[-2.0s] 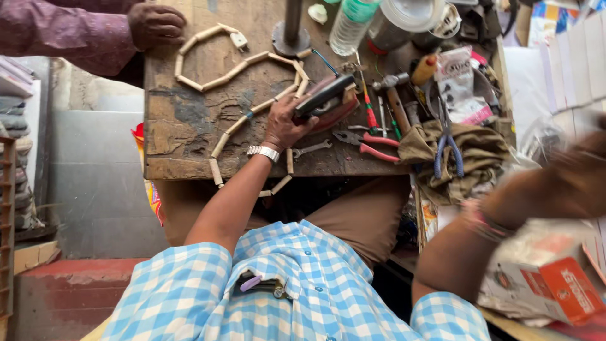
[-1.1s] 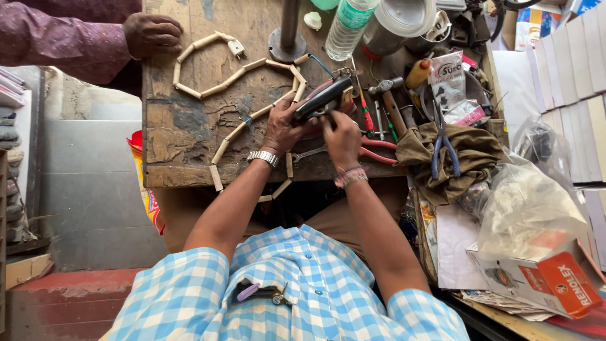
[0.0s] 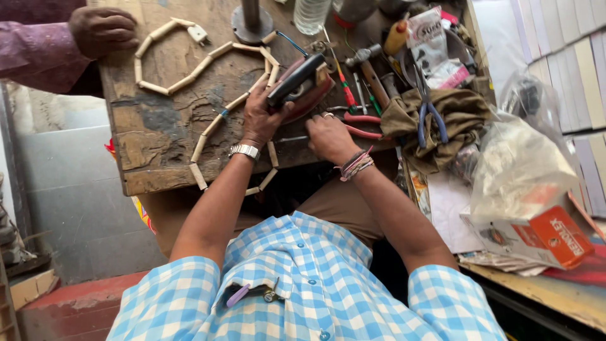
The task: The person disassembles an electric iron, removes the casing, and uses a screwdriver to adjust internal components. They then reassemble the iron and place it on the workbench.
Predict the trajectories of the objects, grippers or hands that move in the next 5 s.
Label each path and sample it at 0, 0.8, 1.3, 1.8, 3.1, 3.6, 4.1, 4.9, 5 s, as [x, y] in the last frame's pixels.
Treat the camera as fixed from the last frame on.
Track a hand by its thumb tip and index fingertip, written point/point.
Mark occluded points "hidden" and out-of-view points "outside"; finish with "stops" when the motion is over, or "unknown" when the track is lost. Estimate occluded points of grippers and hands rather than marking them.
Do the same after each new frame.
right hand: [313, 139]/[314, 129] [310, 89]/[313, 83] [317, 84]/[315, 82] [320, 133]/[330, 123] [300, 92]/[304, 90] [296, 94]/[305, 93] [294, 91]/[302, 92] stops

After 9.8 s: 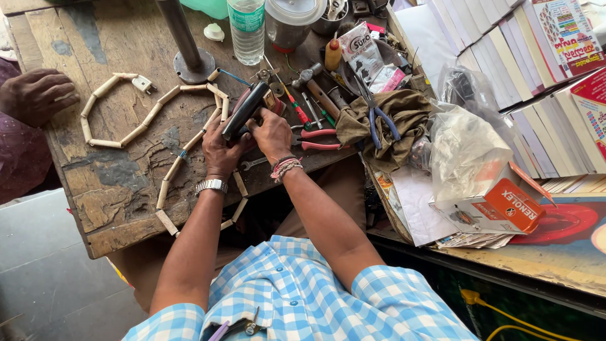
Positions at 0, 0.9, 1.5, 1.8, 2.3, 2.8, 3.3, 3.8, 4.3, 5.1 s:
left hand: [249, 136]/[233, 116] [249, 136]/[234, 116] [249, 136]/[233, 116] [249, 136]/[234, 115] [251, 136]/[235, 115] [251, 136]/[235, 115] [179, 180]/[194, 173] [147, 163]/[137, 144] [239, 139]/[224, 125] [215, 133]/[220, 128]
right hand: [247, 121]/[254, 116] [248, 122]/[255, 118] [255, 118]/[262, 114] [247, 119]/[259, 120] [253, 118]/[258, 114] [253, 116]/[256, 116] [228, 164]/[223, 161] [272, 159]/[273, 150] [277, 151]/[278, 139] [269, 83]/[267, 59]

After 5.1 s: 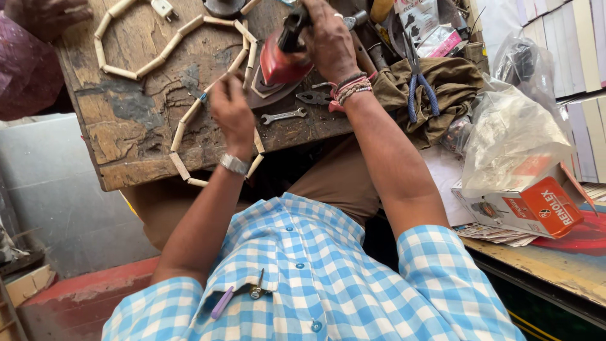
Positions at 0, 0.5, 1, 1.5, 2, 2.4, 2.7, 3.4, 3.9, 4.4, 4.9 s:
red electric iron with black handle: [284, 62] [284, 53] [291, 50] [294, 38] [290, 42] [288, 51] [287, 51] [279, 58] [272, 61] [284, 48] [293, 54]
power cord with cream beads and plug: [204, 97] [204, 97] [204, 97] [204, 97] [204, 97] [203, 96] [216, 107] stops
left hand: [238, 77]/[244, 73] [284, 111]/[252, 69] [281, 106]/[250, 58] [305, 64]/[306, 53] [307, 65]/[311, 56] [241, 61]/[243, 60] [278, 107]/[242, 65] [267, 120]/[231, 79] [257, 120]/[224, 82] [261, 104]/[259, 98] [320, 118]/[320, 108]
right hand: [305, 27]/outside [308, 12]/outside outside [317, 5]/outside [316, 5]/outside [317, 7]/outside [317, 8]/outside [307, 14]/[313, 10] [302, 18]/[307, 17] [317, 24]/[324, 15] [315, 117]/[325, 87]

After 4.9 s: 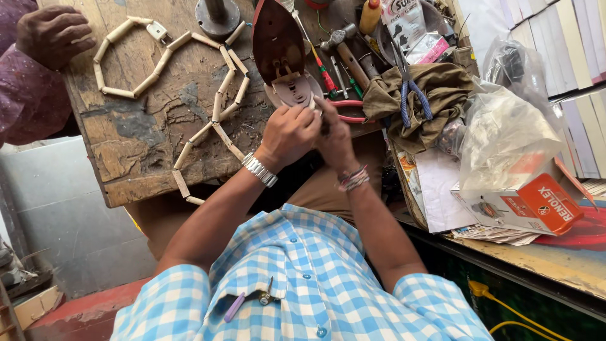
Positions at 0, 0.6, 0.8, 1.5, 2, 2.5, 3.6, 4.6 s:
red electric iron with black handle: [286, 68] [293, 73] [293, 72] [296, 78] [289, 73] [283, 65] [292, 55] [290, 60]
left hand: [315, 127]/[314, 117] [276, 55]/[247, 38] [274, 44]/[271, 34] [272, 45]/[271, 43] [256, 61]/[246, 55] [253, 51]/[248, 46] [280, 36]/[275, 32] [245, 89]/[246, 92]
right hand: [311, 127]/[318, 98] [330, 106]/[324, 92] [330, 107]/[324, 92] [331, 128]/[352, 91] [332, 75]/[355, 47] [307, 84]/[327, 49] [297, 104]/[310, 85] [295, 102]/[305, 76]

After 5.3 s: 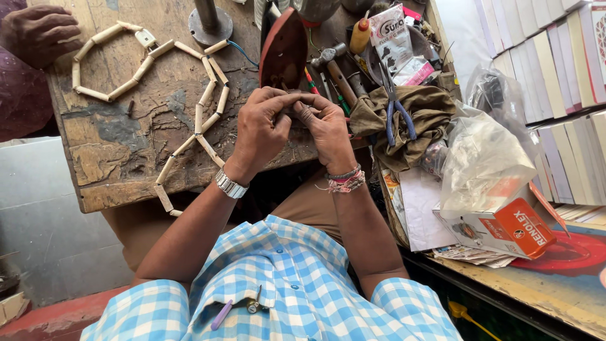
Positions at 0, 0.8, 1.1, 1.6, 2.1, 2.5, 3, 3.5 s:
left hand: [285, 112]/[297, 94] [269, 53]/[265, 43] [266, 57]/[265, 47] [267, 61]/[258, 49] [276, 112]/[278, 90] [280, 109]/[279, 89] stops
right hand: [299, 104]/[292, 97] [298, 102]/[289, 99] [296, 100]/[286, 99] [297, 97]/[288, 97] [301, 101]/[293, 97] [344, 110]/[343, 106] [339, 88]/[345, 81] [348, 75]/[352, 71]

